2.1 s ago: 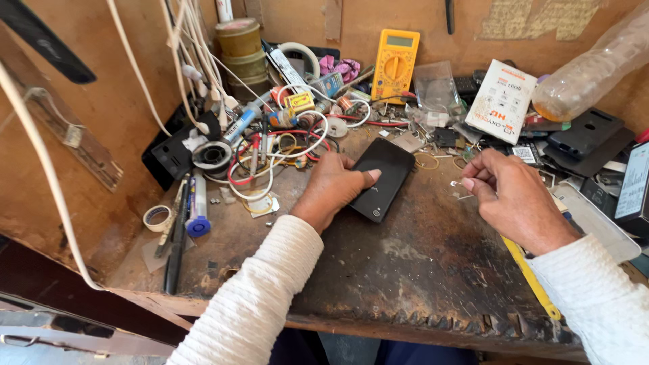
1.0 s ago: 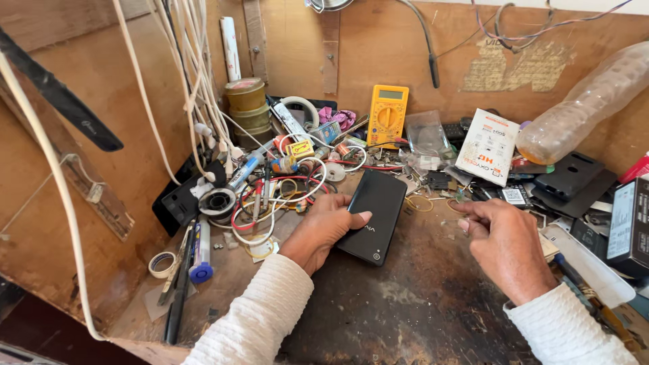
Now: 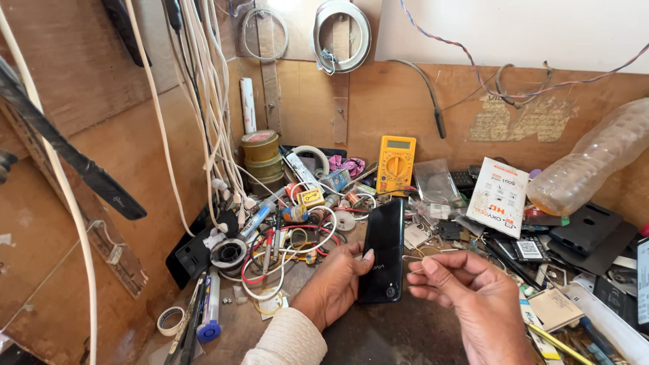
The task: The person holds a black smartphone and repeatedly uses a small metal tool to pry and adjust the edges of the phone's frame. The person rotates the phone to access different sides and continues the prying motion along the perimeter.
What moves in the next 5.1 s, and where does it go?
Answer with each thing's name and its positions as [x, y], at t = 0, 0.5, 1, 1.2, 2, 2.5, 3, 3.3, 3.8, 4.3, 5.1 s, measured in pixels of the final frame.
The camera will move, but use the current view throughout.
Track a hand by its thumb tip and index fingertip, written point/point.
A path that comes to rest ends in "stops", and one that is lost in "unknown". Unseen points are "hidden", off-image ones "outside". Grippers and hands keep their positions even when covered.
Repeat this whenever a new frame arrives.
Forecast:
black smartphone: [383, 251] [381, 254] [373, 235] [374, 230] [374, 248] [364, 249] [367, 253] stops
small thin metal pin tool: [415, 258] [434, 258] [429, 266] [427, 265] [421, 255] [403, 261] [400, 271] [397, 268] [395, 266] [394, 269] [415, 263]
left hand: [374, 255]/[381, 247] [380, 252]/[384, 248] [341, 210]/[388, 214] [371, 214]/[381, 214] [367, 237]/[366, 212] [362, 222]/[367, 211] [367, 223]/[371, 212] [365, 223]/[369, 213] [367, 221]/[371, 212] [368, 222]/[372, 211] [370, 227]/[368, 209]
right hand: [433, 264]/[427, 262] [447, 267]/[442, 266] [441, 272]/[438, 271] [440, 273]/[438, 273] [437, 260]/[434, 259] [418, 266]/[415, 260] [417, 275]/[417, 264] [417, 275]/[416, 266] [410, 272]/[412, 263] [410, 273]/[412, 269] [434, 270]/[428, 269]

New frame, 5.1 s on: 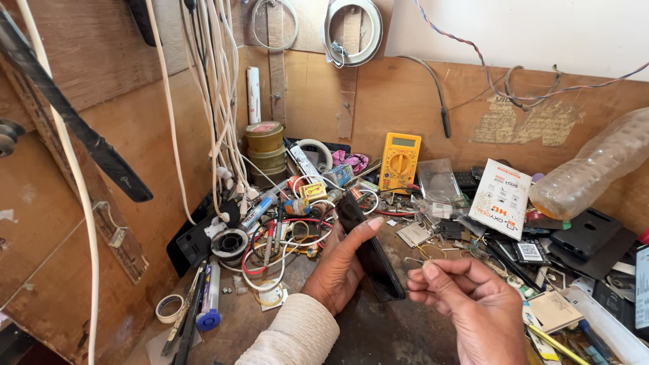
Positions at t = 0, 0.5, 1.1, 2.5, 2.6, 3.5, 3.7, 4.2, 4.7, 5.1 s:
black smartphone: [369, 248] [367, 248] [370, 252] [377, 249] [375, 250] [384, 256] stops
small thin metal pin tool: [416, 261] [409, 261] [400, 264] [424, 260] [422, 261] [420, 251] [413, 249] [404, 246] stops
left hand: [373, 222]/[370, 205] [368, 226]/[365, 207] [371, 226]/[370, 224] [379, 227]/[384, 219] [377, 227]/[383, 221] [387, 226]/[374, 223] stops
right hand: [434, 268]/[428, 267] [428, 269]/[423, 263] [418, 272]/[416, 267] [447, 269]/[441, 266] [445, 271]/[439, 268] [441, 260]/[435, 259] [430, 255]/[426, 251] [422, 253]/[419, 248] [417, 250]/[414, 246] [415, 252]/[413, 247]

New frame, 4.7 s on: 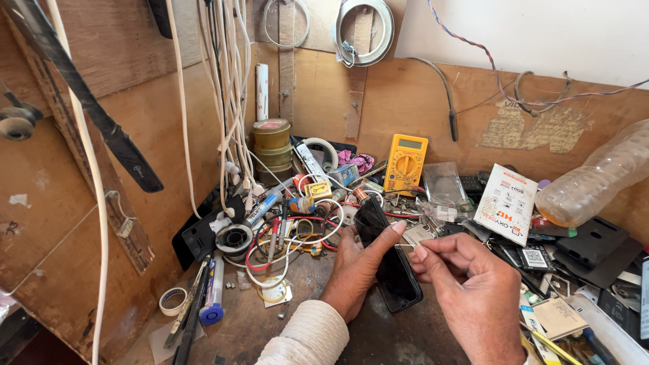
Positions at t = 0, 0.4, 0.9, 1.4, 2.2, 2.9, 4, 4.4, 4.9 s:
black smartphone: [388, 255] [388, 256] [382, 231] [378, 227] [371, 236] [391, 277] [389, 262] [396, 266] [394, 271]
small thin metal pin tool: [407, 245] [405, 245] [446, 270] [449, 263] [434, 264] hidden [421, 248] [396, 224] [380, 229]
left hand: [397, 227]/[379, 223] [394, 227]/[377, 222] [395, 205]/[389, 199] [388, 215]/[356, 197] [376, 222]/[349, 211] [379, 224]/[378, 242] [347, 207]/[351, 211] [351, 215]/[354, 220] [355, 218]/[360, 225]
right hand: [422, 252]/[419, 248] [420, 254]/[417, 249] [466, 282]/[463, 276] [468, 269]/[465, 266] [447, 266]/[441, 247] [437, 279]/[424, 254] [437, 249]/[436, 246] [408, 227]/[407, 222] [392, 238]/[393, 234]

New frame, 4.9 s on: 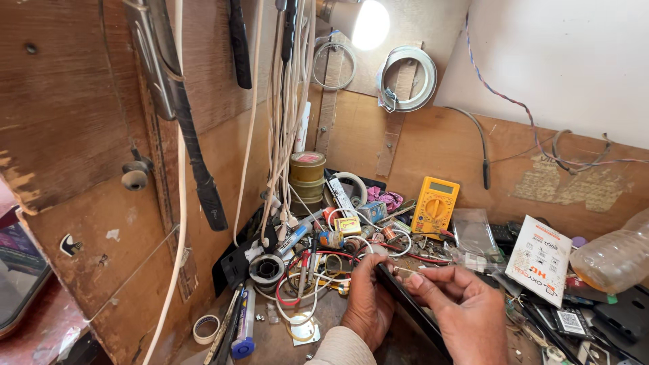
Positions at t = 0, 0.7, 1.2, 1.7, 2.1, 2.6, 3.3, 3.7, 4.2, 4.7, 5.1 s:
black smartphone: [416, 314] [413, 315] [412, 316] [417, 312] [417, 310] [411, 304] [424, 318] [421, 322] [417, 330] [419, 327] [424, 322]
small thin metal pin tool: [405, 270] [405, 283] [404, 289] [400, 271] [397, 270] [394, 276] [422, 269] [444, 312] [432, 315] [456, 323] [460, 335]
left hand: [379, 255]/[384, 262] [378, 248]/[383, 264] [379, 250]/[384, 270] [376, 250]/[388, 266] [380, 252]/[391, 266] [380, 254]/[393, 268] [382, 255]/[391, 270] [380, 253]/[384, 274] [379, 252]/[380, 277] [381, 253]/[381, 277] [376, 253]/[383, 271]
right hand: [417, 281]/[418, 276] [416, 296]/[418, 289] [418, 301]/[421, 294] [413, 280]/[417, 278] [410, 275]/[415, 269] [411, 284]/[413, 273] [436, 275]/[441, 270] [465, 311]/[469, 308] [450, 322]/[453, 315] [474, 332]/[474, 323] [471, 336]/[464, 321]

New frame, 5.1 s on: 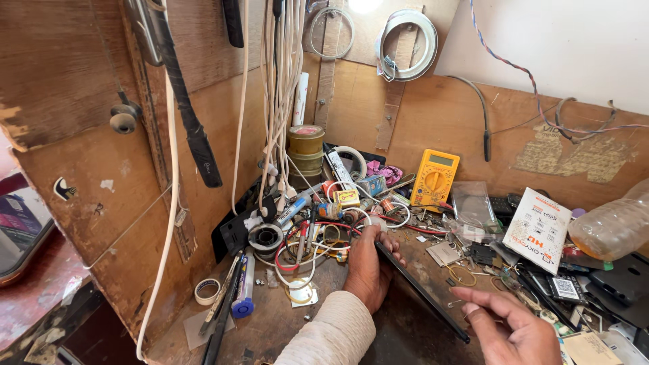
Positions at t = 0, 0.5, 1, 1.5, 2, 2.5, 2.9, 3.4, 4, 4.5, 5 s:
black smartphone: [422, 291] [425, 287] [428, 287] [433, 302] [434, 297] [447, 294] [452, 291] [454, 295] [457, 297] [458, 295] [453, 293]
small thin metal pin tool: [456, 303] hidden hidden hidden hidden hidden hidden hidden hidden [437, 241] [425, 251]
left hand: [375, 226]/[382, 244] [375, 224]/[385, 237] [382, 224]/[399, 235] [387, 257]/[404, 248] [403, 271]/[402, 246] [412, 268]/[409, 248] [413, 270]/[414, 261] [418, 275]/[418, 264] [421, 279]/[421, 267] [420, 277]/[418, 268] [417, 275]/[416, 266]
right hand: [467, 303]/[461, 290] [440, 315]/[452, 300] [447, 315]/[457, 304] [450, 319]/[459, 308] [451, 317]/[459, 310] [476, 306]/[484, 299] [483, 279]/[485, 271] [426, 265]/[432, 258] [433, 256]/[423, 245] [451, 240]/[447, 236] [437, 247]/[434, 237]

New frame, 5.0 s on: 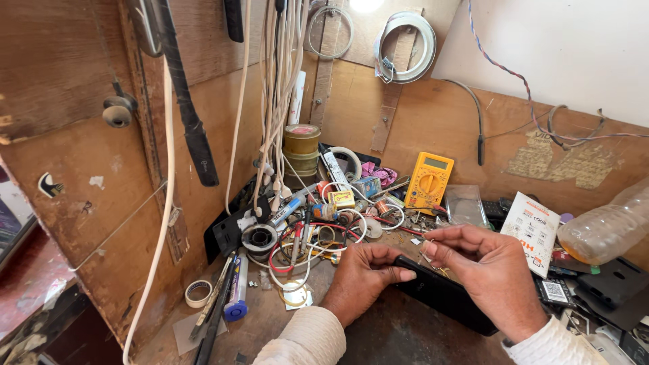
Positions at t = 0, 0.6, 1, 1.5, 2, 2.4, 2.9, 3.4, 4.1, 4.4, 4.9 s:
black smartphone: [446, 296] [442, 286] [439, 281] [427, 275] [429, 282] [436, 284] [432, 283] [430, 282] [442, 286] stops
small thin metal pin tool: [420, 253] [414, 243] [408, 238] [401, 232] [403, 243] [411, 243] [408, 249] [407, 249] [432, 261] [442, 265] [432, 266]
left hand: [411, 277]/[410, 269] [413, 261]/[417, 248] [411, 258]/[416, 246] [403, 254]/[409, 243] [405, 262]/[410, 245] [407, 263]/[409, 253] [408, 264]/[412, 252] [408, 263]/[412, 251] [406, 265]/[410, 256] [411, 275]/[414, 263] [412, 278]/[416, 264]
right hand: [431, 250]/[428, 239] [425, 238]/[425, 233] [423, 235]/[423, 231] [412, 229]/[414, 225] [413, 239]/[411, 233] [419, 238]/[420, 234] [419, 242]/[419, 237] [418, 244]/[418, 235] [459, 233]/[455, 228] [450, 264]/[449, 260] [439, 263]/[438, 257]

